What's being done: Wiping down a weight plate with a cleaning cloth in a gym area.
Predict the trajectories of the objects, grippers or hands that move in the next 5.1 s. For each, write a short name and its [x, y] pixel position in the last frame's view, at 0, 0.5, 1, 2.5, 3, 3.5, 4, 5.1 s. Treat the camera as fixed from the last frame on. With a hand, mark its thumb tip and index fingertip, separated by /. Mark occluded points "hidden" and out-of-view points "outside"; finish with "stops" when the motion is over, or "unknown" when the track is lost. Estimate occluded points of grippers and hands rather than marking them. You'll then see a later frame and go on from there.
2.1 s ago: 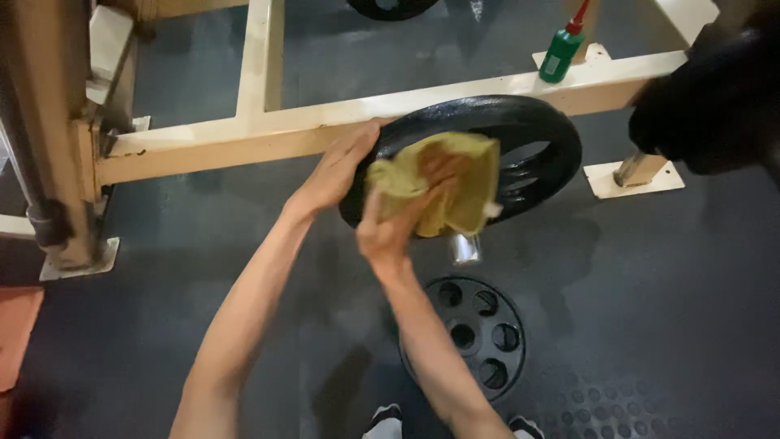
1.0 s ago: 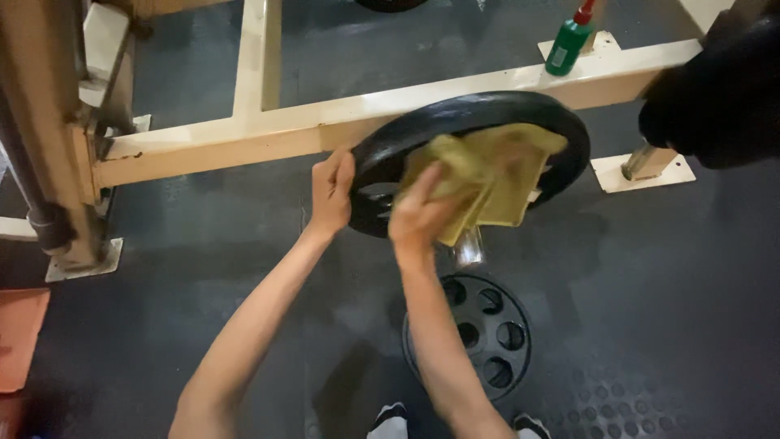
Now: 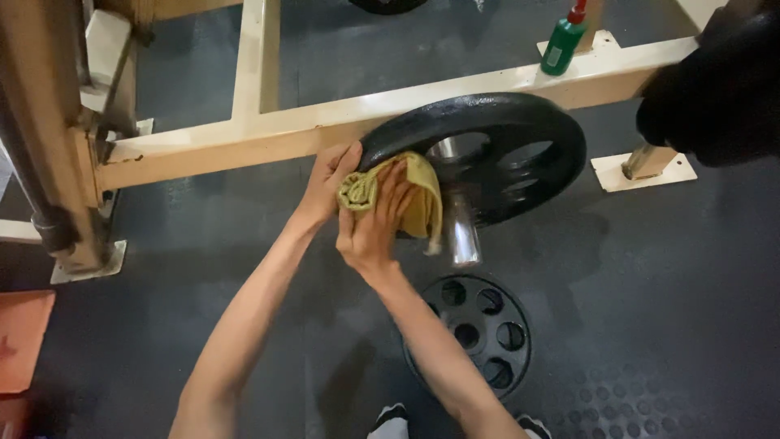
yellow-green cleaning cloth: [396, 193] [407, 208] [383, 223] [430, 169] [433, 179] [417, 172] [477, 234] [525, 266]
large black weight plate with holes: [463, 162] [447, 158] [444, 160] [440, 155] [435, 159] [441, 158] [442, 173] [442, 173]
left hand: [356, 148]/[360, 167] [342, 151]/[349, 160] [339, 150]/[347, 140] [333, 149]/[339, 154] [331, 153]/[335, 157] [332, 155]/[336, 163] [366, 181]/[357, 156] [503, 262]/[511, 228]
right hand: [348, 203]/[391, 166] [369, 215]/[382, 186] [363, 208]/[362, 202] [353, 168]/[388, 154] [467, 153]/[445, 132] [405, 169]/[403, 152] [478, 237]/[469, 211] [608, 264]/[583, 230]

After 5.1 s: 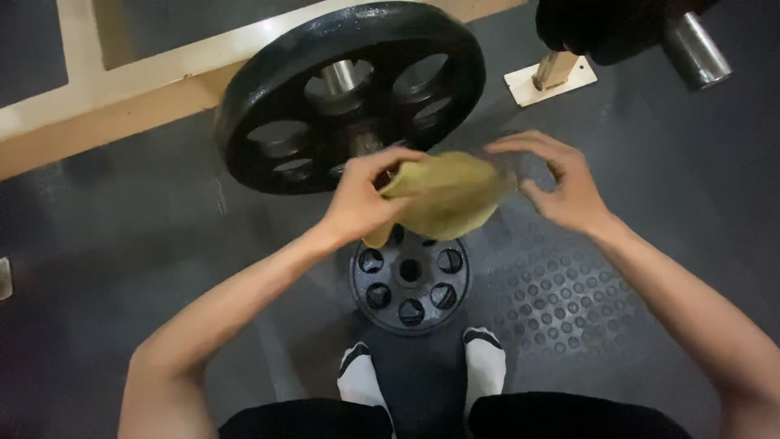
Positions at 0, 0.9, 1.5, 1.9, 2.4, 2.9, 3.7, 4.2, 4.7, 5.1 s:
yellow-green cleaning cloth: [441, 195] [486, 214] [446, 256] [452, 255] [498, 261] [492, 191] [472, 236] [488, 236] [489, 244] [483, 229]
left hand: [420, 194]/[425, 158] [427, 210]/[450, 192] [430, 296]/[443, 293] [444, 295]/[451, 280] [450, 257]/[460, 244] [484, 226]/[484, 213] [480, 214]/[481, 198] [483, 214]/[488, 184] [477, 216]/[492, 199] [475, 197]/[477, 184]
right hand: [518, 183]/[493, 151] [550, 213]/[535, 199] [475, 286]/[491, 262] [469, 284]/[465, 259] [530, 248]/[515, 230] [520, 194]/[521, 142] [506, 227]/[488, 204] [513, 235]/[490, 211] [511, 234]/[494, 216] [506, 263]/[503, 196]

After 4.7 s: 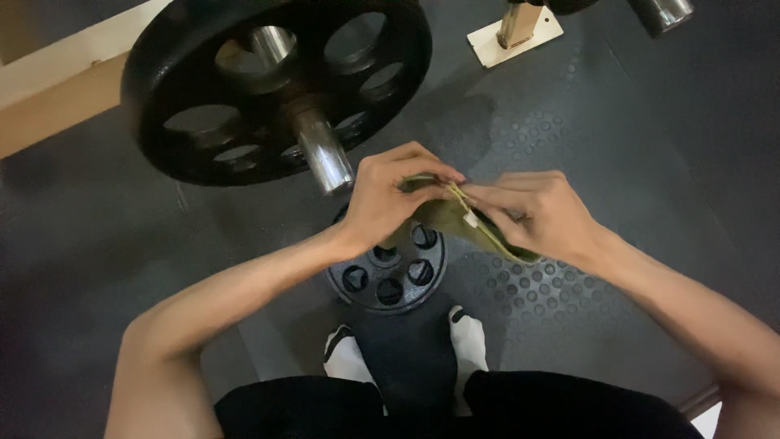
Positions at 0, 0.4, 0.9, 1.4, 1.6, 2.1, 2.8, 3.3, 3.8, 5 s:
yellow-green cleaning cloth: [461, 219] [454, 205] [495, 158] [507, 176] [469, 252] [348, 244] [366, 250] [367, 253] stops
left hand: [447, 191]/[461, 173] [443, 172]/[444, 159] [445, 126]/[448, 110] [417, 151]/[421, 140] [384, 234]/[384, 222] [290, 216]/[289, 210] [329, 288]/[333, 282] [330, 294]/[336, 286] [327, 300]/[335, 287] [336, 242]/[335, 225]
right hand: [482, 207]/[464, 190] [480, 237]/[473, 169] [606, 140]/[610, 132] [591, 173]/[612, 174] [553, 244]/[566, 238] [411, 182]/[417, 174] [414, 279]/[403, 271] [417, 284]/[404, 280] [415, 291]/[406, 287] [400, 234]/[393, 219]

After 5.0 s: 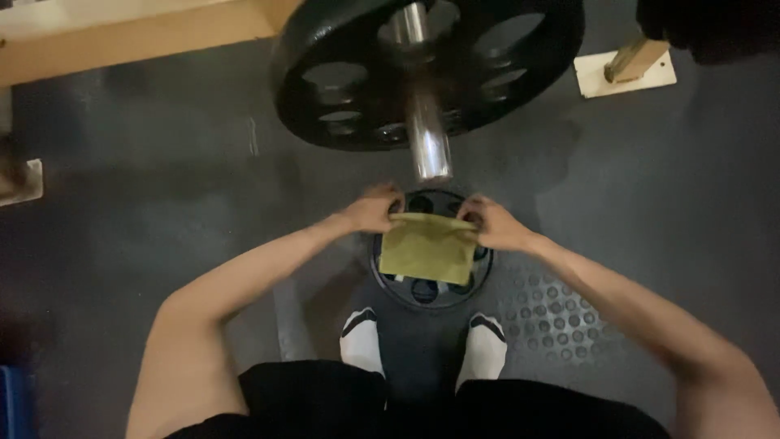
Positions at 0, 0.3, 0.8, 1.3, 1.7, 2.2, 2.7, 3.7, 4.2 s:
yellow-green cleaning cloth: [429, 248] [459, 195] [496, 22] [451, 68] [461, 61] [465, 64] [494, 76] [338, 111] [347, 111]
large black weight plate with holes: [427, 59] [427, 59] [427, 59] [420, 51] [417, 49] [433, 56] [443, 62] [444, 68] [435, 66]
left hand: [396, 226]/[397, 208] [402, 216]/[405, 186] outside [399, 34]/outside [421, 31]/outside [424, 9]/outside outside outside outside
right hand: [466, 234]/[460, 217] [519, 190]/[518, 160] [453, 120]/[524, 20] [421, 77]/[452, 47] [456, 42]/[464, 33] [471, 45]/[492, 22] [506, 72]/[525, 49] [332, 100]/[358, 66] [358, 89]/[355, 60]

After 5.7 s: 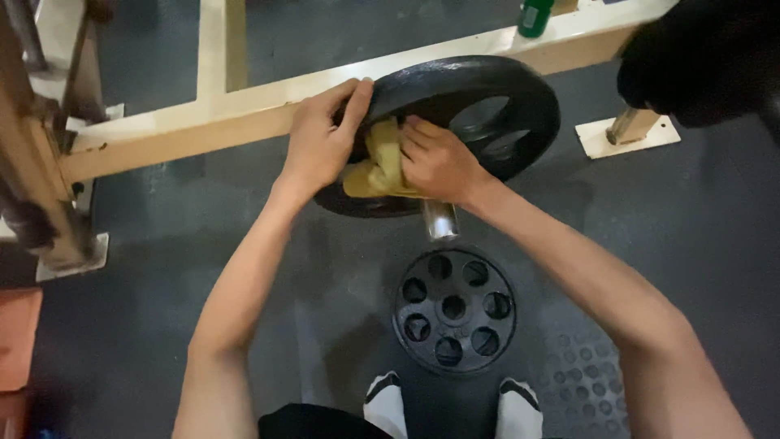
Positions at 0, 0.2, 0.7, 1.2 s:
yellow-green cleaning cloth: [380, 165] [415, 170] [451, 147] [433, 157]
right hand: [402, 165]/[396, 143] [442, 186]/[435, 167] [438, 175]/[464, 141] [439, 154]/[462, 133]

